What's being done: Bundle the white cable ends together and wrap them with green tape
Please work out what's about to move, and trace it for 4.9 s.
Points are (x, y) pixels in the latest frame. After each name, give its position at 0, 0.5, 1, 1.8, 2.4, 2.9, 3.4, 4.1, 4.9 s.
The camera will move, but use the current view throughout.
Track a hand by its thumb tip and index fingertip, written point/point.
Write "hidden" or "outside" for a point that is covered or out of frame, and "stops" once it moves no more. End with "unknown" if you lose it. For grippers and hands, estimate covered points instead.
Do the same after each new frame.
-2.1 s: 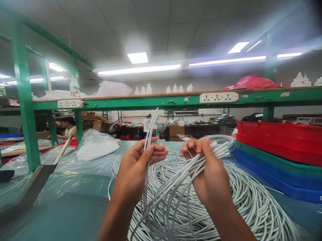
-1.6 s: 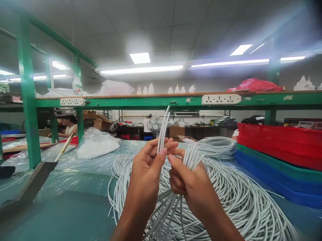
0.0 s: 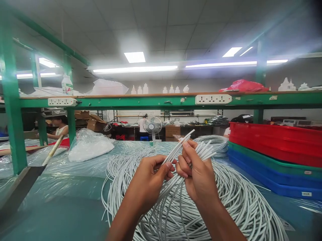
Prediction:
bundle of white cables: (194, 159) (195, 161) (193, 162) (189, 160) (189, 159) (201, 158) stops
single white cable: (175, 150) (175, 151) (173, 152) (169, 143) (173, 143) (179, 147) (180, 148) (181, 153) hidden
left hand: (174, 161)/(175, 175) (173, 161)/(173, 177) (171, 163)/(174, 175) (169, 153)/(176, 153) (171, 156)/(179, 156) (175, 159)/(180, 161) (177, 160)/(182, 167) (184, 164)/(183, 171) (186, 170)/(186, 175)
right hand: (183, 141)/(187, 149) (185, 141)/(189, 148) (184, 142)/(188, 149) (184, 142)/(185, 148) (177, 143)/(176, 146) (195, 136)/(197, 141) (194, 137)/(192, 139) (196, 136)/(191, 139) (203, 137)/(190, 138)

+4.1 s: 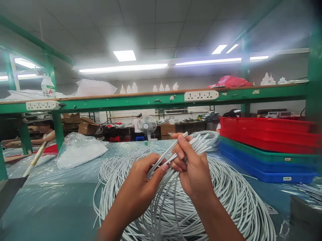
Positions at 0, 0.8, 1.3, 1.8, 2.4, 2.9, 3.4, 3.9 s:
bundle of white cables: (184, 155) (183, 155) (172, 161) (181, 154) (181, 163) (180, 164) (157, 168) (160, 170)
left hand: (169, 164)/(169, 171) (172, 169)/(172, 175) (169, 172)/(166, 169) (164, 164)/(165, 166) (172, 168)/(167, 158) (168, 164)/(174, 169) (147, 167)/(154, 170) (165, 174)/(157, 155)
right hand: (179, 135)/(175, 138) (186, 135)/(174, 137) unknown

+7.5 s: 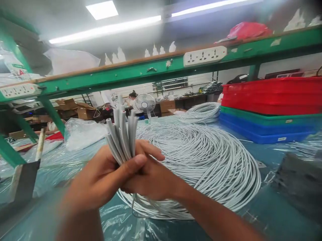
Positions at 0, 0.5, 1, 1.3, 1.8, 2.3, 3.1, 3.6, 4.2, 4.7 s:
bundle of white cables: (125, 147) (88, 147) (8, 145) (2, 144) (11, 143) (49, 136) (61, 134) (25, 141) (38, 137) (58, 129)
single white cable: hidden hidden hidden hidden (152, 153) (160, 136) (118, 144) (136, 124) (136, 143) (124, 125)
right hand: (116, 184)/(118, 178) (148, 147)/(144, 140) (144, 160)/(148, 159) (147, 158)/(148, 155) (147, 149)/(150, 152) (158, 130)/(158, 133) (121, 162)/(140, 173) (128, 154)/(145, 163) (125, 172)/(146, 180) (129, 143)/(128, 162)

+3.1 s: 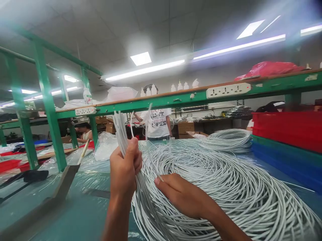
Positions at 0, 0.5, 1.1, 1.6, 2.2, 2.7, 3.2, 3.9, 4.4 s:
bundle of white cables: (126, 147) (105, 149) (110, 146) (129, 144) (141, 148) (137, 149) (142, 154) (143, 152) (139, 151)
single white cable: (152, 161) (168, 146) (166, 162) (161, 146) (147, 135) hidden hidden hidden hidden
left hand: (138, 139)/(132, 156) (113, 136)/(115, 152) (120, 136)/(122, 147) (141, 140)/(141, 149) (156, 143)/(149, 161) (150, 141)/(147, 160) (160, 148)/(152, 167) (157, 146)/(152, 166) (153, 144)/(149, 164)
right hand: (155, 178)/(169, 193) (160, 172)/(174, 184) (157, 188)/(174, 203) (166, 162)/(161, 179) (153, 177)/(158, 195) (175, 163)/(172, 166) (171, 181)/(171, 183) (173, 181)/(173, 182) (176, 162)/(178, 169)

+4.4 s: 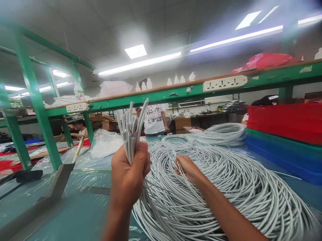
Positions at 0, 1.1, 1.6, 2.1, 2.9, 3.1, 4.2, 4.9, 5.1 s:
bundle of white cables: (131, 147) (122, 145) (113, 144) (111, 144) (117, 143) (123, 144) (124, 143) (130, 142) (131, 141)
single white cable: (179, 167) (140, 146) (134, 161) (137, 171) hidden hidden hidden hidden hidden
single white cable: hidden hidden hidden hidden hidden hidden hidden (202, 132) (192, 126)
left hand: (145, 140)/(142, 161) (131, 134)/(134, 143) (116, 133)/(124, 132) (102, 139)/(121, 143) (130, 134)/(132, 153) (137, 137)/(140, 149) (137, 138)/(139, 151) (142, 136)/(143, 150) (142, 135)/(142, 152)
right hand: (172, 157)/(175, 164) (154, 168)/(161, 180) (154, 178)/(162, 185) (152, 180)/(163, 190) (177, 171)/(179, 171) (179, 178)/(181, 175) (179, 171)/(183, 171) (198, 133)/(201, 141) (186, 138)/(183, 147)

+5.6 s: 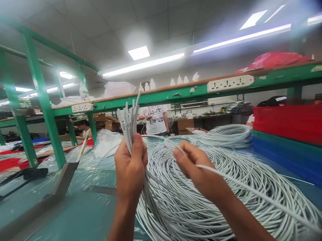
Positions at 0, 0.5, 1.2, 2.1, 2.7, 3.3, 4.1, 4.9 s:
bundle of white cables: (131, 142) (129, 142) (118, 151) (143, 145) (131, 142) (127, 143) (148, 149) (128, 144)
single white cable: (194, 164) (193, 140) (164, 179) (162, 167) (166, 169) (155, 173) (165, 190) (150, 152)
left hand: (140, 134)/(140, 152) (137, 132)/(136, 149) (117, 140)/(119, 144) (154, 137)/(150, 151) (140, 131)/(139, 147) (137, 131)/(138, 141) (164, 143)/(158, 151) (136, 132)/(138, 151)
right hand: (173, 150)/(181, 164) (195, 143)/(201, 162) (169, 186)/(189, 187) (159, 172)/(166, 180) (175, 181)/(184, 192) (173, 181)/(166, 191) (159, 182)/(156, 185) (163, 164)/(153, 149)

